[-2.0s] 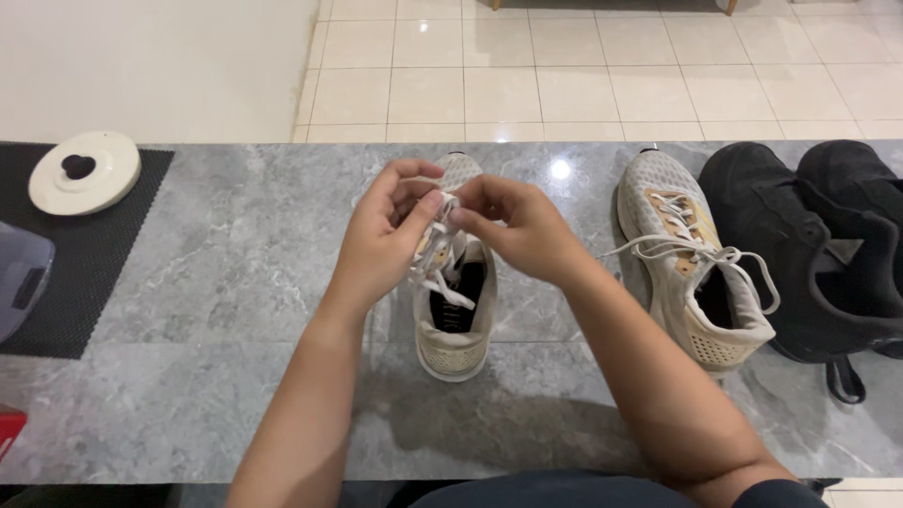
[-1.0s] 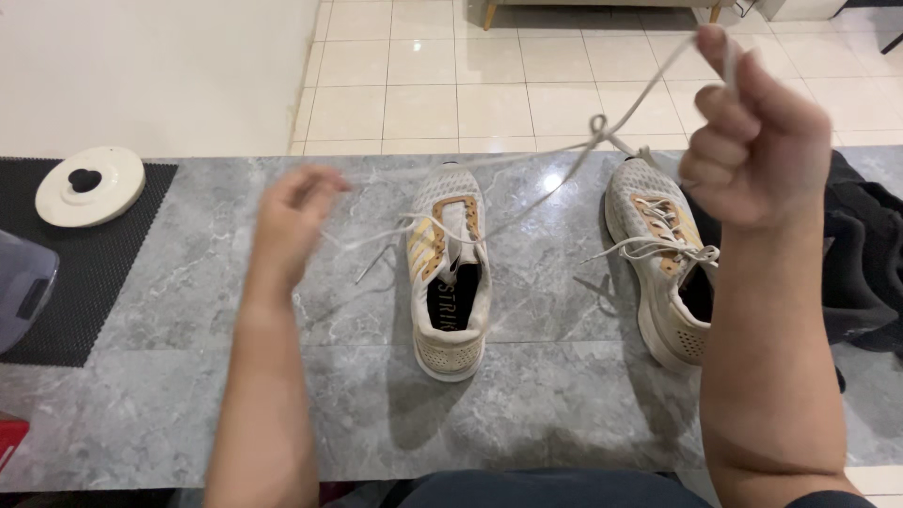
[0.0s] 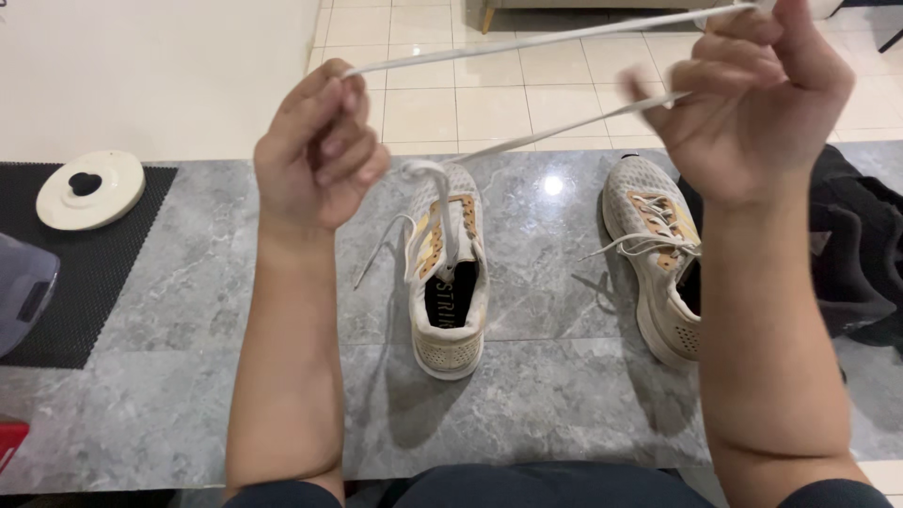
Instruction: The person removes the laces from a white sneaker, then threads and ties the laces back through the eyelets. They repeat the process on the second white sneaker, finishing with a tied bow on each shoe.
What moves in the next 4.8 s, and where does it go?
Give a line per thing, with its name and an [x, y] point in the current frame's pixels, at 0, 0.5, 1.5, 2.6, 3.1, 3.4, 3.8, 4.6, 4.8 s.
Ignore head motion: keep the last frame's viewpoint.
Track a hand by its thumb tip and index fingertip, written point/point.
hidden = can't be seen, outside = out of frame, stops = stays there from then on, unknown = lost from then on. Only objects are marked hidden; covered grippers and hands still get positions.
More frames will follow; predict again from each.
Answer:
white shoelace: [543, 41] [507, 67] [503, 215] [618, 134] [618, 162] [637, 163] [607, 142] [528, 119] [481, 134]
left hand: [331, 96]/[350, 114] [233, 117]/[246, 97] [276, 122]/[308, 119] [531, 236]/[543, 267] [537, 269]/[566, 292] [545, 286]/[572, 311] [501, 239]/[513, 263] [273, 184]/[273, 201] [198, 197]/[194, 220]
right hand: [782, 9]/[779, 42] [758, 47]/[748, 40] [738, 77]/[698, 68] unknown

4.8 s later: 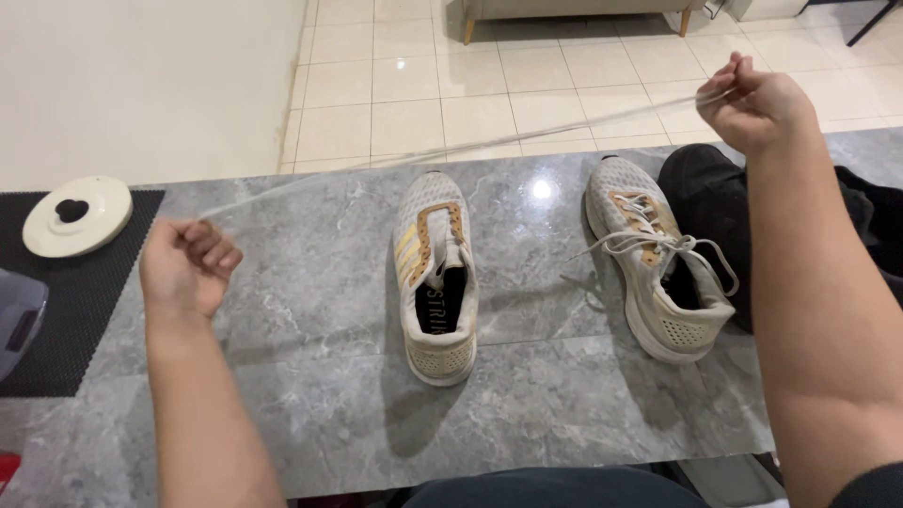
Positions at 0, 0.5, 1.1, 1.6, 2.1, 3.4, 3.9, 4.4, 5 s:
white shoelace: [466, 147] [502, 166] [504, 173] [474, 213] [459, 214] [527, 221] stops
left hand: [191, 220]/[188, 242] [220, 259]/[230, 269] [223, 251]/[232, 261] [438, 234]/[455, 222] [455, 214]/[447, 199] [416, 217]/[415, 215] [417, 217]/[415, 212] [429, 225]/[421, 217] [411, 207]/[406, 203]
right hand: [751, 62]/[739, 56] [826, 48]/[818, 74] [797, 58]/[786, 71] [461, 220]/[437, 192] [469, 211]/[464, 198] [436, 217]/[433, 206] stops

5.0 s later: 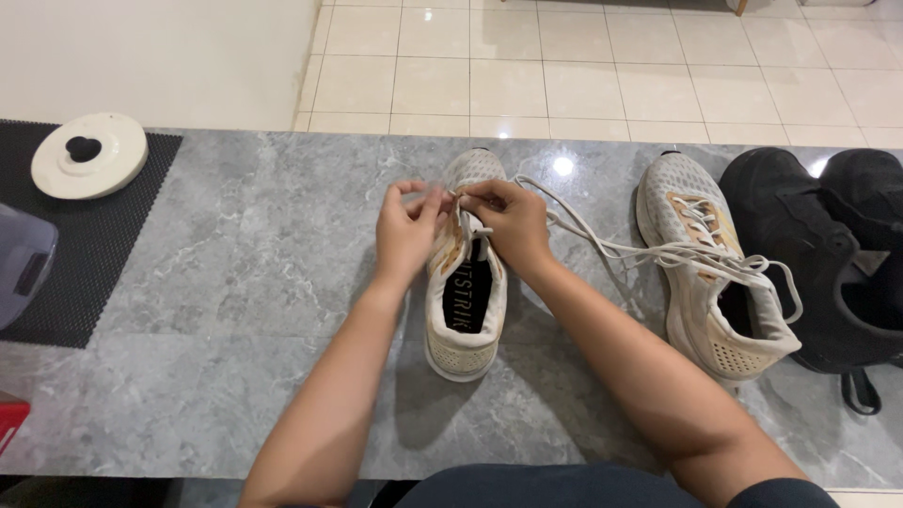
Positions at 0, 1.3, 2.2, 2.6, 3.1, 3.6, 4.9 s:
white shoelace: [567, 220] [340, 191] [380, 240] [358, 119] [280, 253] [287, 257] [283, 262]
left hand: [443, 193]/[437, 187] [101, 139]/[88, 129] [508, 215]/[507, 158] [97, 238]/[220, 191] [464, 152]/[462, 140] [473, 196]/[469, 191] [481, 195]/[474, 195]
right hand: [466, 201]/[468, 192] [446, 232]/[456, 194] [534, 93]/[522, 84] [710, 23]/[702, 35] [469, 158]/[471, 155] [480, 206]/[502, 193] [499, 195]/[489, 196]

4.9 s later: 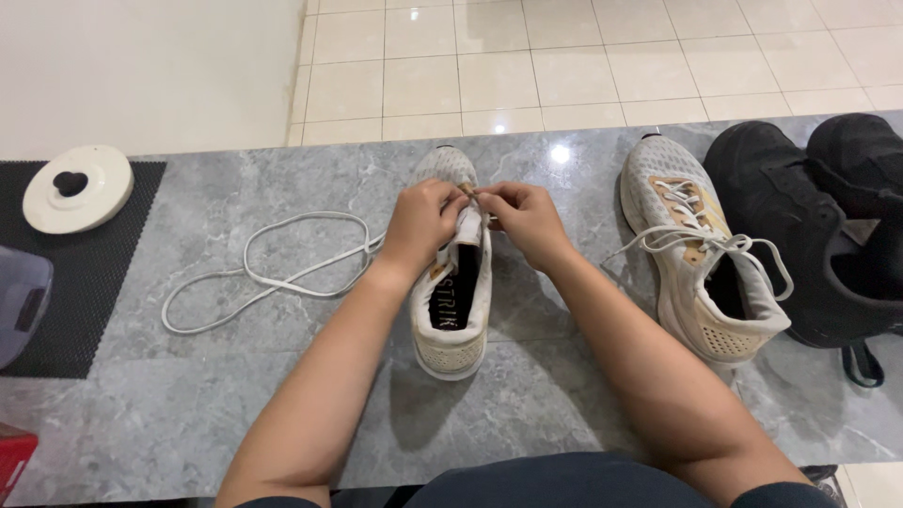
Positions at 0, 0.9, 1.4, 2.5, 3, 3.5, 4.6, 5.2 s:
white shoelace: [278, 277] [280, 267] [284, 264] hidden [503, 198] [474, 195] [476, 190] [490, 181]
left hand: [465, 197]/[458, 197] [459, 200]/[456, 197] [470, 194]/[436, 169] [477, 230]/[455, 168] [474, 230]/[441, 160] [476, 226]/[447, 163] [454, 170]/[461, 175] [481, 210]/[465, 167]

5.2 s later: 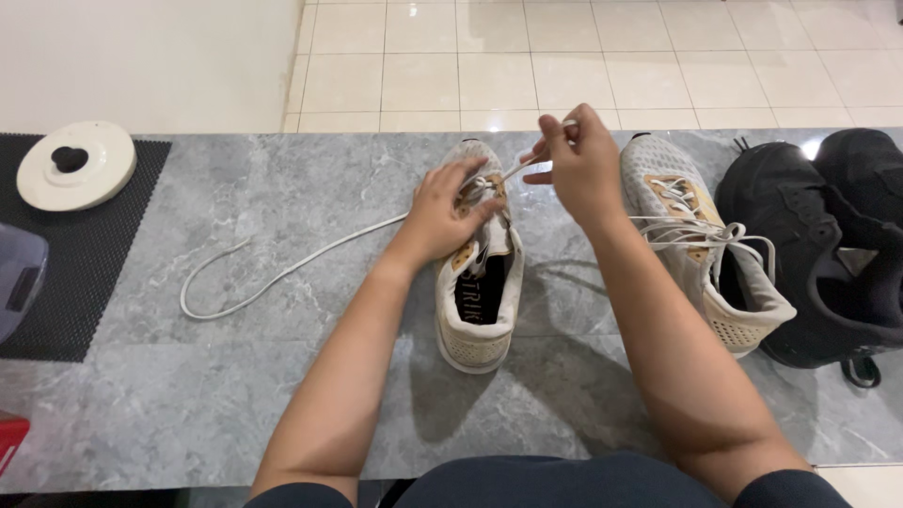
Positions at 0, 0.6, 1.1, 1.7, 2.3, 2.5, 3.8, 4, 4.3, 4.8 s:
white sneaker with yellow stripes: [478, 261] [479, 261] [483, 261] [481, 256] [482, 255] [492, 261] stops
white shoelace: [508, 175] [513, 185] [497, 181] [490, 189] stops
left hand: [497, 204]/[483, 160] [481, 202]/[479, 195] [489, 195]/[479, 175] [470, 192]/[448, 163] [444, 169]/[449, 183] [453, 180]/[446, 188] [458, 188]/[456, 192] [471, 185]/[462, 188] [473, 204]/[469, 192] [460, 185]/[461, 183]
right hand: [547, 118]/[557, 136] [560, 129]/[584, 131] [515, 178]/[513, 189] [516, 187]/[516, 193] [523, 183]/[521, 188] [522, 186]/[520, 184] [522, 187]/[529, 195] [530, 181]/[533, 191] stops

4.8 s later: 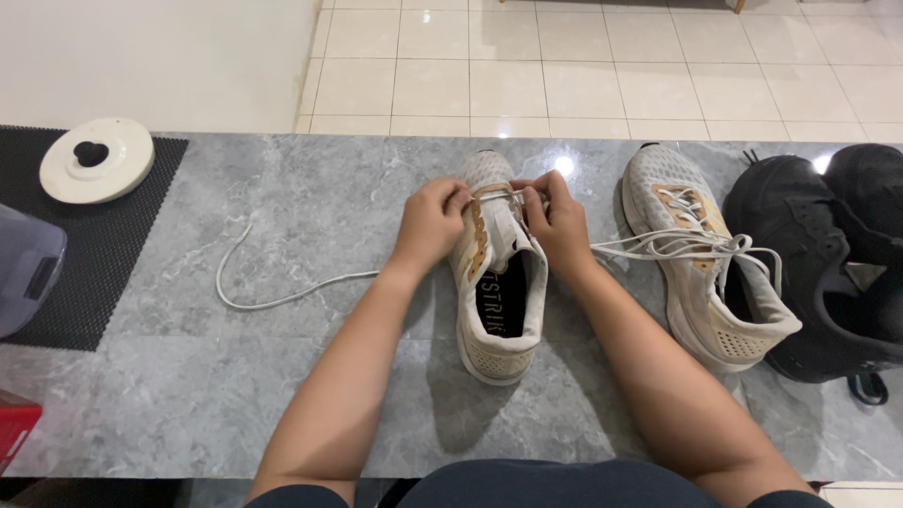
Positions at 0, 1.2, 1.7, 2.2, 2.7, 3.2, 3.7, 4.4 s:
white sneaker with yellow stripes: [498, 268] [495, 270] [508, 274] [496, 275] [500, 298] stops
white shoelace: [494, 196] [484, 200] [501, 201] [485, 201] [489, 204] [429, 163] [476, 182] [471, 196]
left hand: [463, 191]/[464, 189] [459, 196]/[466, 206] [476, 200]/[471, 206] [458, 188]/[459, 195] [387, 185]/[399, 200] outside [454, 41]/[469, 65] [476, 109]/[479, 120]
right hand: [527, 191]/[533, 193] [508, 198]/[509, 195] [526, 188]/[532, 196] [509, 196]/[516, 199] [624, 142]/[619, 165] outside [520, 175]/[511, 117] [510, 220]/[470, 228]

